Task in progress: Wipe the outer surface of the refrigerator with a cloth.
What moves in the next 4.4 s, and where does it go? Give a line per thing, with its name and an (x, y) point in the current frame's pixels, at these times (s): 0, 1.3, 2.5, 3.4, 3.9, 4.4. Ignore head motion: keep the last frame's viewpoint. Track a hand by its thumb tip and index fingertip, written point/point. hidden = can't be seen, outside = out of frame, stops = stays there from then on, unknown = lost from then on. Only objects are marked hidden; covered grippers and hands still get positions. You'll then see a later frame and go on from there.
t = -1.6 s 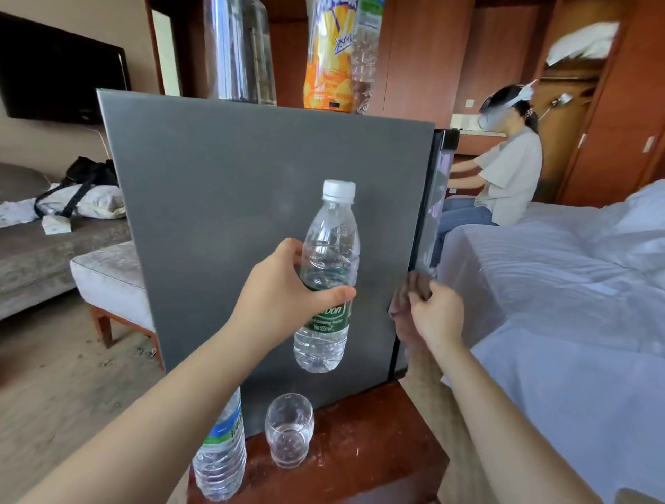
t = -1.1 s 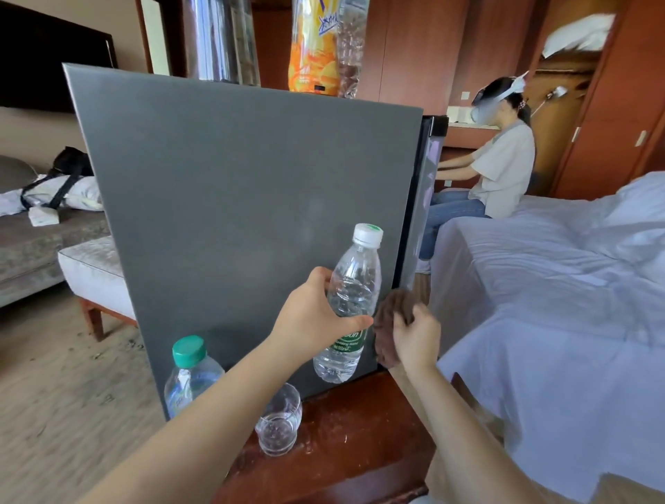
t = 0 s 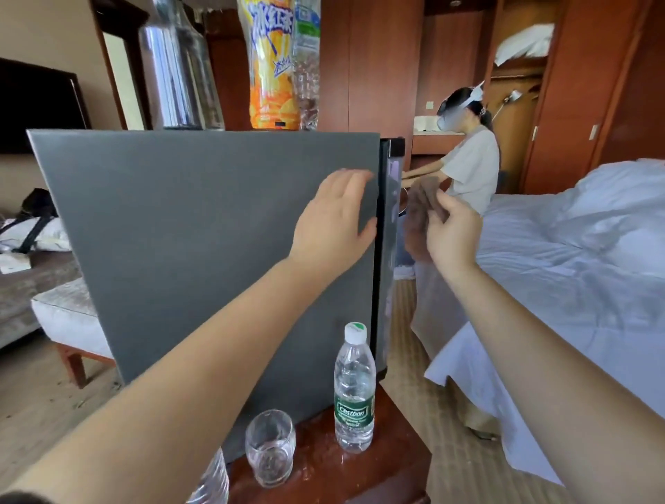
brown cloth: (421, 216) (391, 196) (393, 213) (327, 145) (310, 145) (185, 38)
left hand: (370, 215)/(363, 174) (352, 185)/(354, 142) (355, 184)/(352, 148) (231, 152)/(226, 134) (229, 124)/(231, 108) (189, 6)/(208, 16)
right hand: (436, 214)/(429, 198) (386, 216)/(389, 197) (397, 219)/(401, 227) (325, 135)/(332, 134) (335, 117)/(336, 120) (220, 47)/(219, 36)

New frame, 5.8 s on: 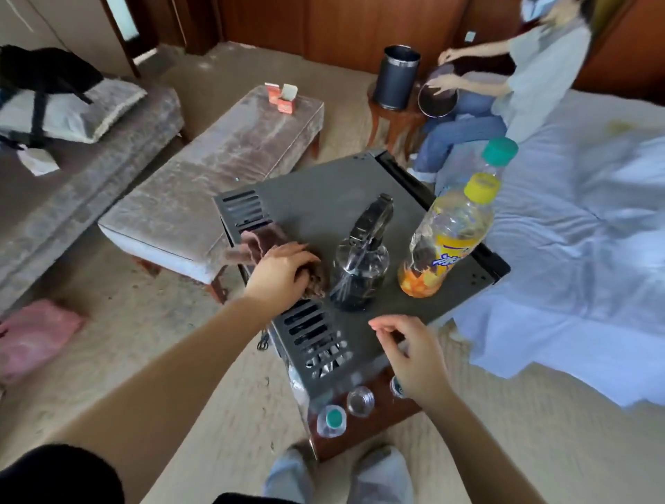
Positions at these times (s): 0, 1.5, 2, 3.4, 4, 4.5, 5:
brown cloth: (272, 255) (381, 350) (396, 345) (375, 430) (388, 422) (436, 383) (433, 378)
yellow-capped iced tea bottle: (445, 239) (445, 239) (441, 243) (406, 412) (393, 398) stops
teal-capped water bottle with blue-green label: (473, 182) (473, 182) (473, 182) (473, 182) (473, 182) (473, 182) (464, 218)
left hand: (301, 271)/(313, 261) (352, 348)/(386, 336) (366, 339)/(402, 325) (363, 438)/(373, 415) (374, 424)/(385, 403) (419, 373)/(434, 355) (418, 368)/(432, 348)
right hand: (381, 332)/(370, 325) (482, 240)/(487, 233) (461, 200)/(463, 183) (414, 411)/(416, 395) (408, 370)/(407, 358) (485, 200)/(518, 161) (481, 195)/(495, 192)

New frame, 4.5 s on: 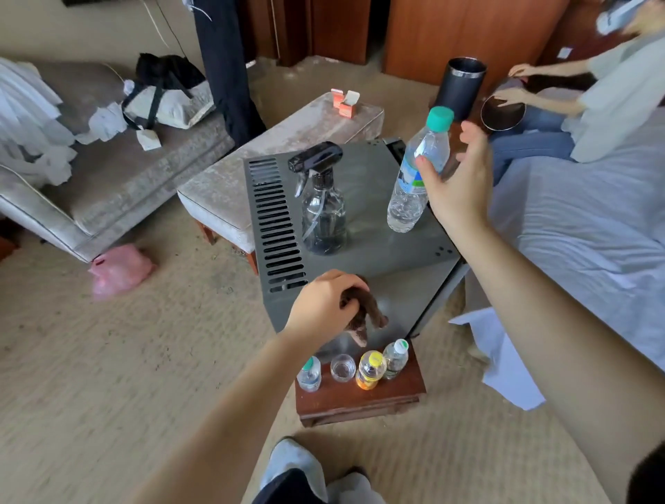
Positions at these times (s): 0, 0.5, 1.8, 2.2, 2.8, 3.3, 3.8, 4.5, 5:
brown cloth: (363, 312) (357, 304) (358, 342) (370, 353) (361, 356) (346, 330) (286, 326) (272, 357) (260, 393)
teal-capped water bottle with blue-green label: (418, 175) (421, 184) (432, 379) (425, 356) (419, 347) stops
clear spray bottle with black trigger: (322, 206) (322, 206) (322, 206) (322, 206) (322, 206) (322, 206) (322, 210) (343, 339) (339, 403)
left hand: (349, 300)/(366, 289) (346, 292)/(363, 280) (346, 343)/(363, 330) (356, 360)/(368, 341) (349, 364)/(356, 342) (331, 329)/(339, 311) (268, 324)/(281, 305) (258, 353)/(273, 337) (245, 394)/(262, 376)
right hand: (421, 159)/(460, 131) (418, 154)/(439, 158) (434, 363)/(445, 358) (432, 350)/(440, 344) (424, 330)/(423, 320) (366, 185)/(367, 150) (311, 180)/(299, 154) (331, 314)/(330, 286) (332, 401)/(343, 383)

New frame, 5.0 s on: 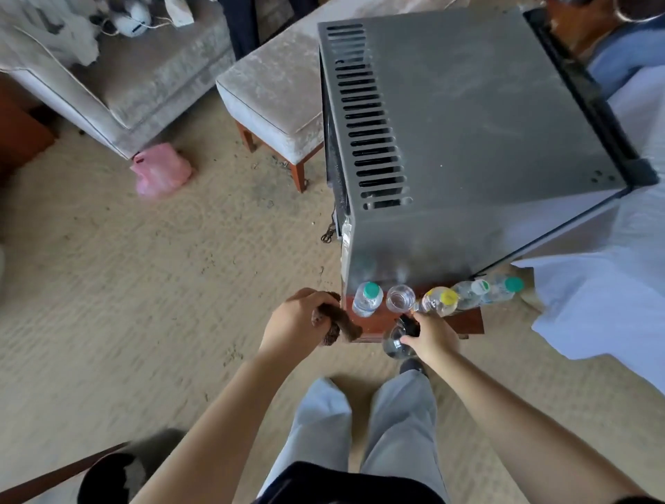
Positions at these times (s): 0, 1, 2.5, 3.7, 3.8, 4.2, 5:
brown cloth: (336, 321) (341, 329) (554, 91) (358, 56) (385, 16) (326, 35) (561, 122)
clear spray bottle with black trigger: (402, 336) (384, 317) stops
left hand: (319, 320)/(337, 304) (324, 328)/(340, 312) (360, 137)/(341, 121) (339, 133)/(327, 129) (339, 133)/(330, 130) (339, 133)/(331, 130) (398, 135)/(388, 136)
right hand: (400, 335)/(412, 317) (387, 314)/(391, 296) (557, 95)/(555, 95) (364, 60)/(352, 42) (383, 19)/(386, 12) (318, 38)/(315, 32) (555, 126)/(555, 123)

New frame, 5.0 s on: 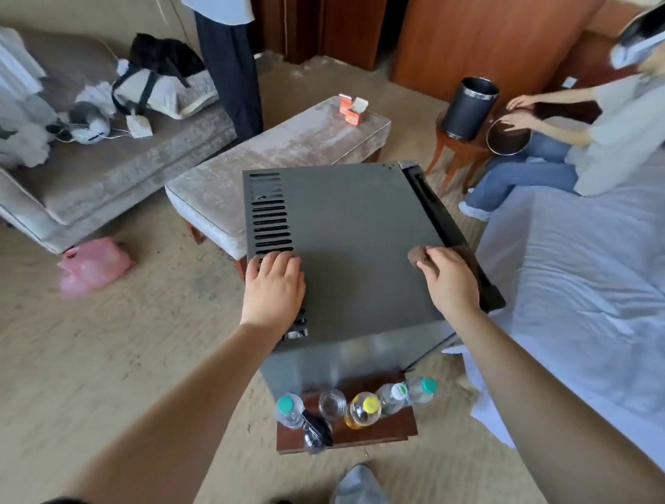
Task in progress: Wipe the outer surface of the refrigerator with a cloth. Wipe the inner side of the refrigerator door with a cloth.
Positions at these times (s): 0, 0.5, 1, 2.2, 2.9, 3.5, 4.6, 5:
brown cloth: (428, 258) (431, 237) (392, 172) (407, 174) (424, 162) (439, 203) (482, 258) (529, 245)
mini refrigerator door: (452, 234) (452, 234) (452, 234) (452, 234) (452, 234) (452, 234) (452, 234) (472, 277)
left hand: (296, 273)/(292, 270) (378, 239)/(368, 231) (379, 240)/(366, 229) (449, 259)/(428, 262) (498, 297)/(481, 293) (501, 299)/(485, 304) (500, 320)/(485, 303) (550, 305)/(538, 281)
right hand: (424, 262)/(426, 258) (427, 242)/(424, 228) (391, 175)/(386, 167) (411, 174)/(400, 171) (428, 160)/(416, 152) (448, 223)/(435, 221) (494, 280)/(476, 275) (532, 259)/(524, 252)

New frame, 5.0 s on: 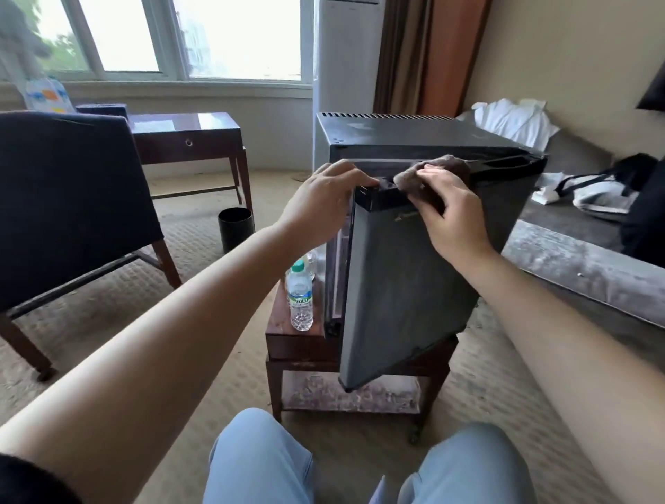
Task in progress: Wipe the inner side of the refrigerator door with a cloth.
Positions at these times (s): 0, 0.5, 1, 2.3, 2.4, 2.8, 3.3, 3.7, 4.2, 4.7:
brown cloth: (428, 175) (520, 319) (521, 293) outside outside outside outside outside (596, 182) (621, 190)
mini refrigerator door: (421, 275) (467, 336) (446, 349) (585, 337) (595, 338) (624, 319) (639, 300) (624, 292) (632, 295) (632, 295)
left hand: (340, 193)/(371, 182) (467, 240)/(525, 237) (453, 249)/(502, 235) (495, 339)/(522, 321) (505, 342)/(532, 321) (577, 313)/(600, 291) (559, 244)/(557, 231) (541, 228)/(525, 226) (540, 230)/(529, 229) (538, 231)/(530, 230)
right hand: (413, 191)/(417, 177) (481, 347)/(477, 311) (460, 311)/(438, 283) outside outside outside outside outside (546, 164)/(541, 159) (565, 171)/(557, 167)

